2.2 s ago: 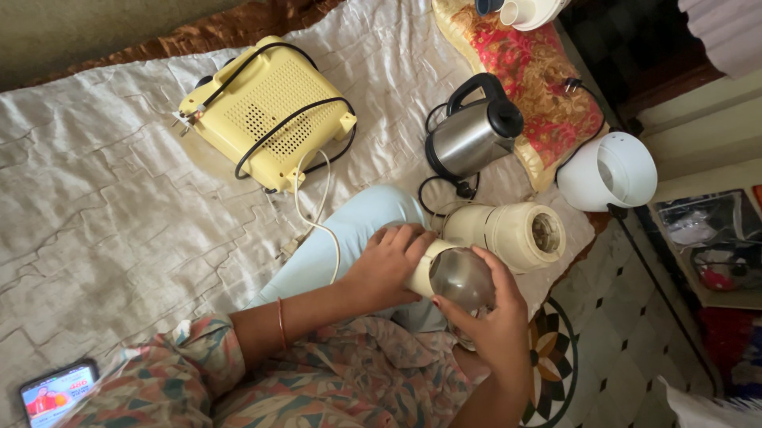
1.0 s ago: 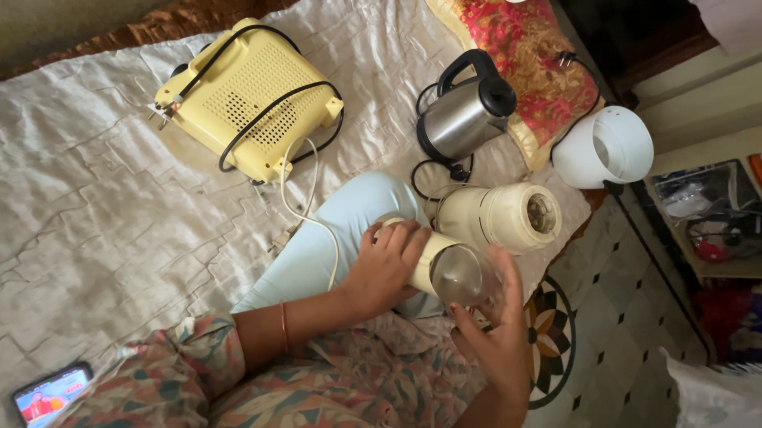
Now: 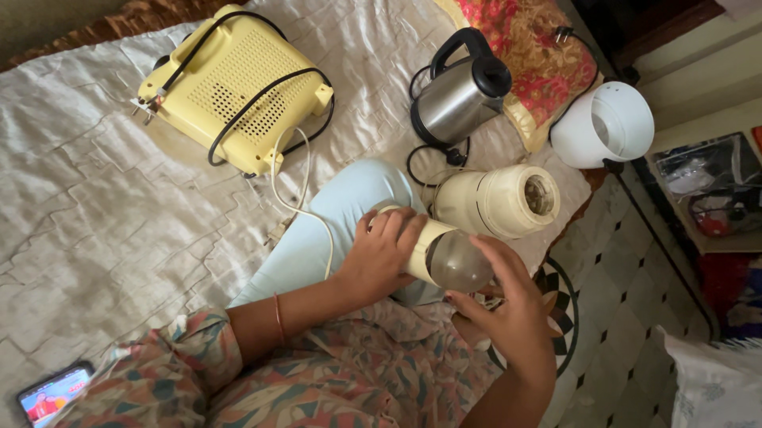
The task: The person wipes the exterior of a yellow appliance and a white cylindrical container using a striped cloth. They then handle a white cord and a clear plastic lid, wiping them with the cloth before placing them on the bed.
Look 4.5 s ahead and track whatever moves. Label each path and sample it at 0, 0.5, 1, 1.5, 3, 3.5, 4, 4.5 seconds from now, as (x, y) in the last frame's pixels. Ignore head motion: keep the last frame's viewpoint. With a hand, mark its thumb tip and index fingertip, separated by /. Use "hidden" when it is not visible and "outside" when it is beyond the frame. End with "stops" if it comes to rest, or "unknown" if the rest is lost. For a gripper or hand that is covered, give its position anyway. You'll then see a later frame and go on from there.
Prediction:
cream cylindrical electric grinder with white cord: (418, 243) (417, 242) (416, 242) (407, 241) (398, 243) stops
clear plastic dome lid: (460, 262) (456, 262) (454, 261) (446, 256) (481, 244) (448, 264) (463, 275) (468, 293)
left hand: (414, 275)/(423, 215) (413, 275)/(423, 215) (411, 276)/(422, 215) (411, 275)/(418, 213) (402, 237)/(402, 218) (366, 251)/(377, 224) (412, 275)/(432, 247) (416, 281)/(443, 270)
right hand: (448, 294)/(472, 236) (447, 274)/(481, 244) (443, 293)/(463, 232) (425, 285)/(454, 227) (505, 267)/(501, 217) (409, 294)/(485, 237) (418, 302)/(501, 242) (418, 315)/(505, 253)

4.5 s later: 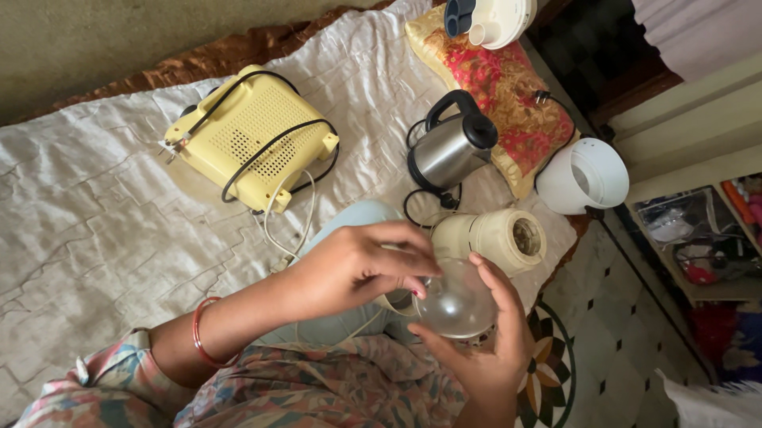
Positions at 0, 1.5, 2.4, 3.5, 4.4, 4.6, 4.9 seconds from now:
cream cylindrical electric grinder with white cord: (396, 298) (396, 298) (375, 271) (371, 272) (371, 263) stops
clear plastic dome lid: (456, 300) (438, 285) (418, 280) (413, 280) (406, 281) (406, 282) (404, 273)
left hand: (411, 289)/(434, 278) (377, 320)/(385, 215) (382, 308)/(398, 234) (384, 314)/(398, 233) (379, 312)/(393, 249) (379, 311)/(391, 268) (378, 303)/(385, 258)
right hand: (414, 324)/(485, 265) (413, 310)/(464, 260) (391, 303)/(442, 254) (388, 300)/(436, 259) (379, 301)/(420, 257) (378, 302)/(419, 258) (381, 292)/(416, 251)

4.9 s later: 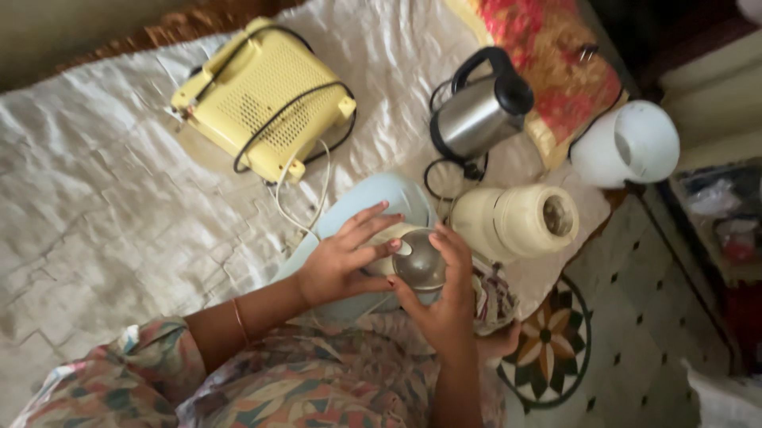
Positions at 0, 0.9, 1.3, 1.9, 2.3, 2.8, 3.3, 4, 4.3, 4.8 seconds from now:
cream cylindrical electric grinder with white cord: (386, 250) (380, 254) (380, 256) (381, 253) (407, 255) (390, 242) (391, 237) (408, 253) (390, 248) (384, 250)
clear plastic dome lid: (420, 259) (418, 262) (420, 265) (419, 263) (413, 239) (406, 234) (411, 238) (419, 244) (405, 243) (407, 249)
striped cloth: (492, 295) (492, 295) (492, 295) (492, 295) (492, 295) (465, 275) (417, 247) (437, 212) (451, 250) (443, 264)
left hand: (391, 287)/(401, 243) (389, 240)/(386, 206) (390, 242)/(386, 211) (388, 243)/(391, 208) (411, 277)/(425, 200) (398, 278)/(418, 200) (407, 260)/(423, 202) (413, 285)/(421, 207) (405, 292)/(400, 187) (385, 283)/(406, 203)
right hand: (395, 277)/(435, 236) (394, 279)/(435, 238) (394, 281)/(437, 241) (391, 284)/(442, 236) (395, 273)/(438, 209) (459, 280)/(478, 276) (405, 263)/(430, 224) (417, 237)/(429, 219) (412, 297)/(475, 229) (400, 289)/(442, 226)

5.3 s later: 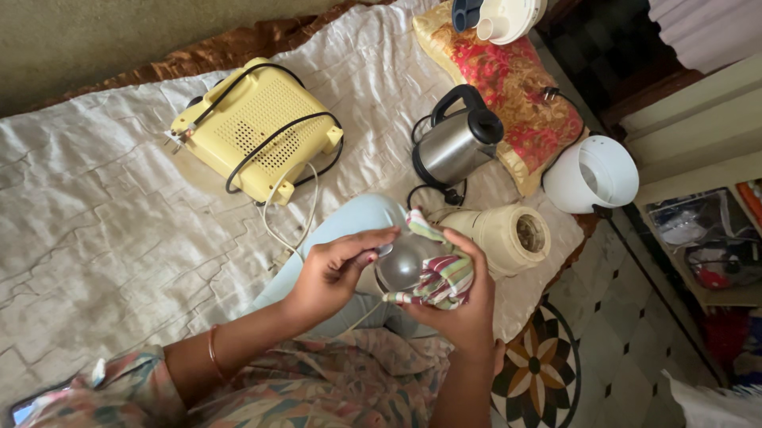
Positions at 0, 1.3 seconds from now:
clear plastic dome lid: (406, 263) (485, 299)
striped cloth: (438, 272) (463, 320)
left hand: (375, 256)/(393, 238) (465, 295)/(486, 280)
right hand: (401, 300)/(447, 234) (452, 301)/(496, 264)

